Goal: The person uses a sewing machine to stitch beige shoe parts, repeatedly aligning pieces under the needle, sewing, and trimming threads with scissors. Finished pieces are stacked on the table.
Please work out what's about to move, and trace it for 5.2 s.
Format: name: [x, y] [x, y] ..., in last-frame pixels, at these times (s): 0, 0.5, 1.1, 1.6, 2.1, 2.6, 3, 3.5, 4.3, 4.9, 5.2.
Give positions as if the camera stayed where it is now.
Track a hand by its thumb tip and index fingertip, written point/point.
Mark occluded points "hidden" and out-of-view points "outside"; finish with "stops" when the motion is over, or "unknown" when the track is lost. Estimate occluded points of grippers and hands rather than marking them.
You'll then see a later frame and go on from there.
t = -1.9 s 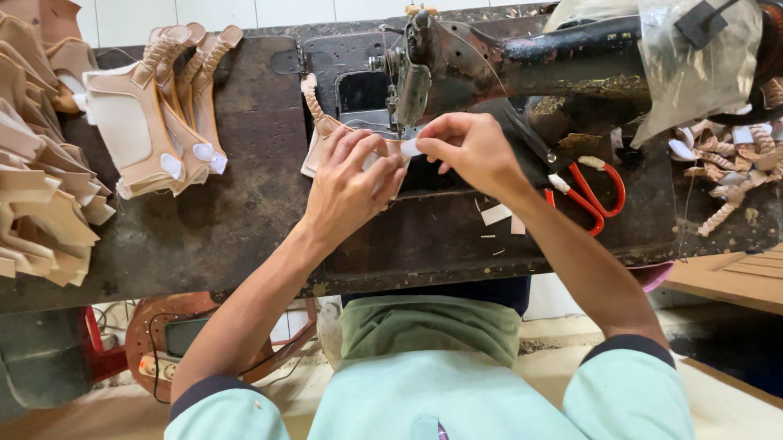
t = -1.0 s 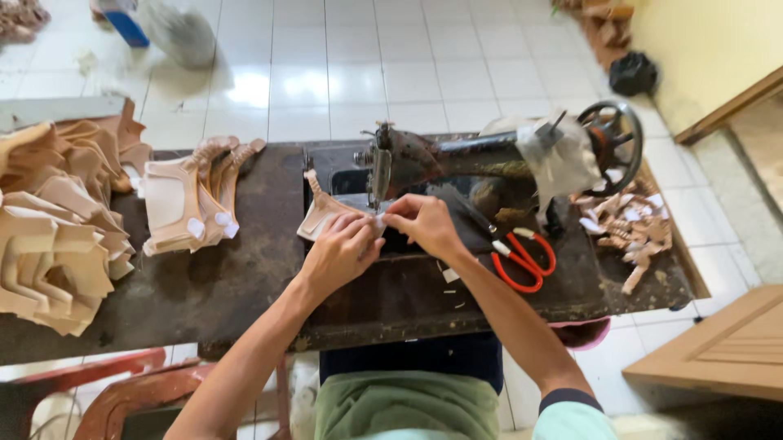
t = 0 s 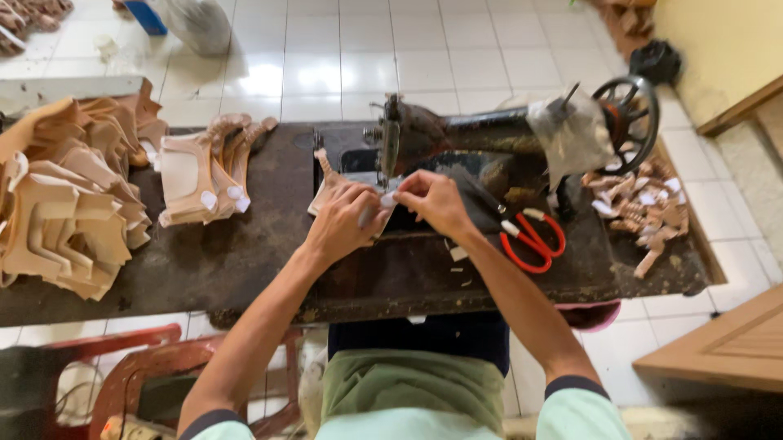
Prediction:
beige shoe upper with braided strap: [339, 196] [347, 218] [358, 206] [339, 202] [339, 202] [340, 195] [339, 189] [342, 182] [338, 173] [365, 219] [372, 226]
small white velcro tab: [389, 199] [398, 204] [408, 199] [390, 206] [386, 206] [387, 199] [387, 197] [387, 199] hidden hidden hidden
black sewing machine handwheel: [624, 125] [624, 125] [624, 125] [624, 125] [624, 125] [624, 125] [628, 131] [600, 130] stops
left hand: [385, 214]/[373, 207] [350, 177]/[320, 165] [343, 180]/[332, 168] [386, 231]/[381, 213] [387, 230]/[378, 220] [383, 225]/[388, 199] [381, 222]/[389, 197] [376, 218]/[383, 200] [369, 213]/[372, 201] [359, 214]/[375, 199] [362, 216]/[376, 202]
right hand: [397, 195]/[401, 192] [403, 199]/[411, 196] [417, 193]/[424, 191] [400, 201]/[412, 203] [396, 203]/[410, 206] [427, 208]/[437, 201] [647, 109]/[651, 102] [490, 174]/[500, 168] [414, 183]/[418, 180] [410, 182]/[406, 168] [409, 181]/[407, 166]

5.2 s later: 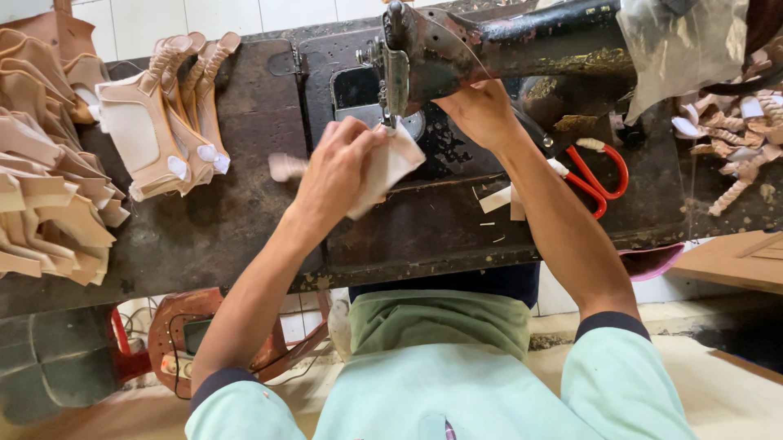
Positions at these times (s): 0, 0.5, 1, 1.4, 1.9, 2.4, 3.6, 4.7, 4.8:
beige shoe upper with braided strap: [382, 165] [395, 167] [431, 141] [424, 107] [375, 90] [340, 96] [366, 148] [329, 97] [344, 93]
black sewing machine handwheel: [765, 24] [765, 24] [765, 24] [765, 24] [765, 24] [765, 24] [765, 24] outside hidden
left hand: [368, 152]/[384, 133] [370, 143]/[372, 121] [378, 154]/[367, 141] [380, 157]/[374, 148] [377, 135]/[380, 110] [380, 156]/[370, 128] [400, 156]/[382, 123] [376, 120]/[358, 66] [346, 111]/[323, 76]
right hand: [425, 96]/[421, 77] [428, 100]/[434, 103] [427, 165]/[448, 133] [462, 106]/[481, 104] [426, 87]/[424, 79] [434, 95]/[433, 105] [434, 97]/[424, 88] outside unknown

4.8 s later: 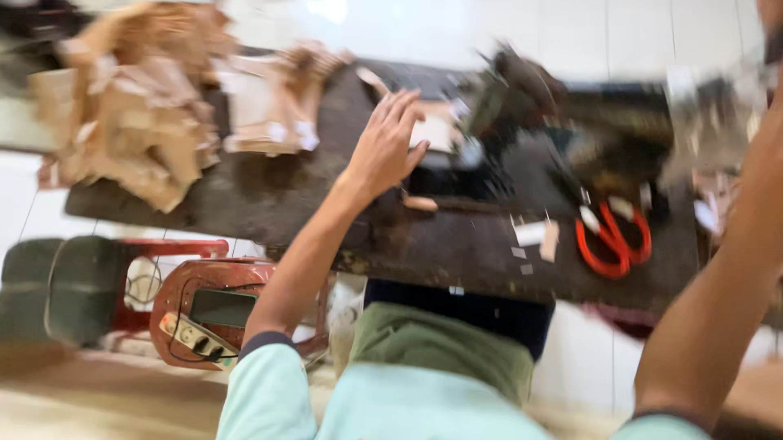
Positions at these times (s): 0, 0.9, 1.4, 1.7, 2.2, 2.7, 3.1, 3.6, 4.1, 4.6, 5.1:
beige U-shaped shoe piece: hidden [70, 41] [123, 94] [201, 114] [494, 192] [492, 193] [500, 199] [490, 203] [487, 217] [483, 215] [477, 190]
left hand: [420, 136]/[411, 104] [77, 77]/[69, 69] [138, 95]/[116, 82] [199, 108]/[185, 91] [481, 190]/[473, 186] [475, 194]/[472, 187] [477, 205]/[475, 192] [468, 214]/[468, 197] [465, 219]/[465, 208] [457, 197]/[457, 191] [450, 202]/[456, 186]

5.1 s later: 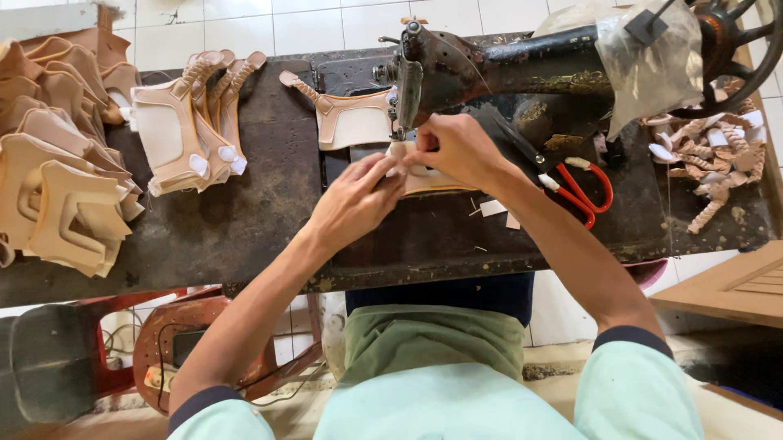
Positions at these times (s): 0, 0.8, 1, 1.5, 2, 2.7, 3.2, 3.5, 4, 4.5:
beige shoe upper with braided strap: [354, 120] [354, 120] [354, 120] [354, 120] [354, 120] [344, 69] [278, 15] [102, 80] [154, 138] [154, 138]
beige U-shaped shoe piece: [422, 177] [439, 174] [440, 172] [435, 164] [436, 160] [420, 152] [420, 152] [420, 152] [420, 152] [444, 141]
red-handled scissors: [558, 176] [558, 176] [558, 176] [558, 176] [551, 179] [476, 151] [486, 158] [481, 152] [518, 157] [571, 173]
left hand: [400, 192]/[402, 174] [393, 185]/[394, 171] [393, 185]/[393, 168] [392, 176]/[394, 162] [382, 155]/[383, 146] [404, 77]/[388, 55] [223, 9]/[227, 14] [126, 112]/[107, 125] [256, 142]/[231, 131] [413, 162]/[418, 140]
right hand: [410, 162]/[425, 144] [436, 100]/[443, 57] [433, 106]/[430, 94] [468, 143]/[472, 114] [555, 199]/[567, 159] [457, 178]/[485, 144] [467, 168]/[499, 147] [464, 166]/[493, 139] [503, 164]/[530, 139] [493, 178]/[512, 147]

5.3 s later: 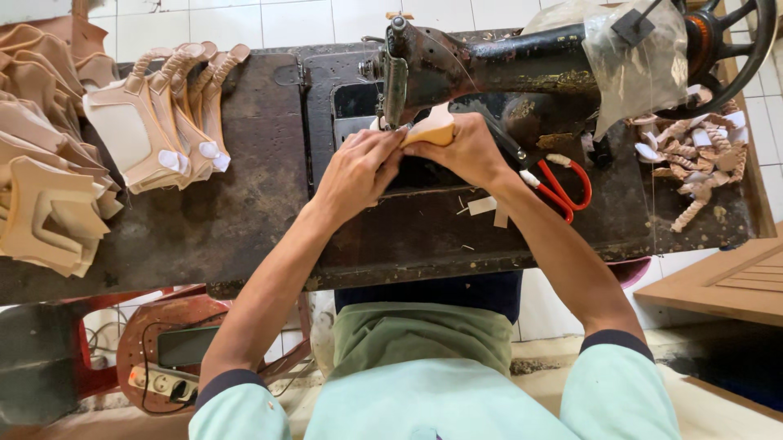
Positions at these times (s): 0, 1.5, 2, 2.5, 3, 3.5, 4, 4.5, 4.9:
beige U-shaped shoe piece: [422, 131] [414, 149] [413, 150] [414, 153] [406, 152] stops
left hand: [397, 157]/[403, 127] [411, 178]/[414, 151] [409, 180]/[413, 152] [399, 175]/[404, 155] [387, 173]/[392, 156] [397, 197]/[400, 174] [392, 200]/[402, 172] [395, 192]/[405, 166] [392, 189]/[407, 160]
right hand: [411, 150]/[412, 136] [437, 167]/[435, 147] [440, 168]/[443, 151] [435, 175]/[437, 158] [422, 183]/[420, 172] [424, 185]/[421, 175] [425, 186]/[421, 175] [430, 176]/[430, 170] [430, 175]/[427, 168]

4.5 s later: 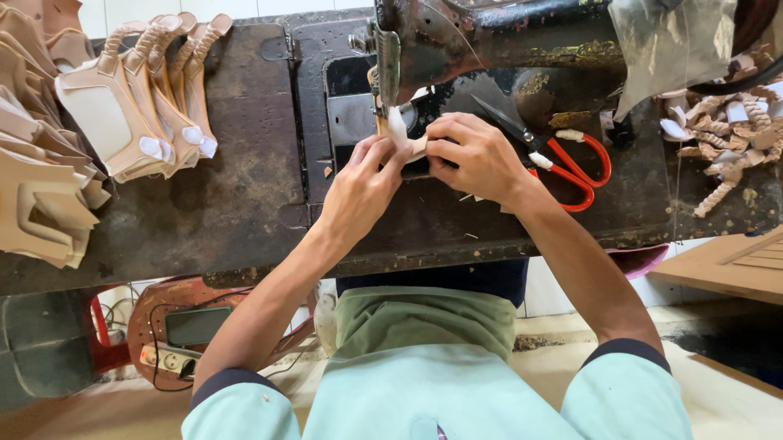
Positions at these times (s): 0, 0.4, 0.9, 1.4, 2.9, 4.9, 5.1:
beige U-shaped shoe piece: [398, 128] [398, 129] [397, 127] [403, 121] [369, 92] [333, 86] [325, 80]
left hand: [395, 174]/[405, 146] [391, 171]/[407, 140] [386, 162]/[407, 136] [373, 159]/[390, 138] [375, 127]/[366, 108] [323, 84]/[303, 60] [313, 82]/[292, 61]
right hand: [432, 157]/[432, 150] [432, 155]/[428, 148] [432, 153]/[422, 141] [429, 159]/[416, 148] [424, 92]/[415, 88] unknown

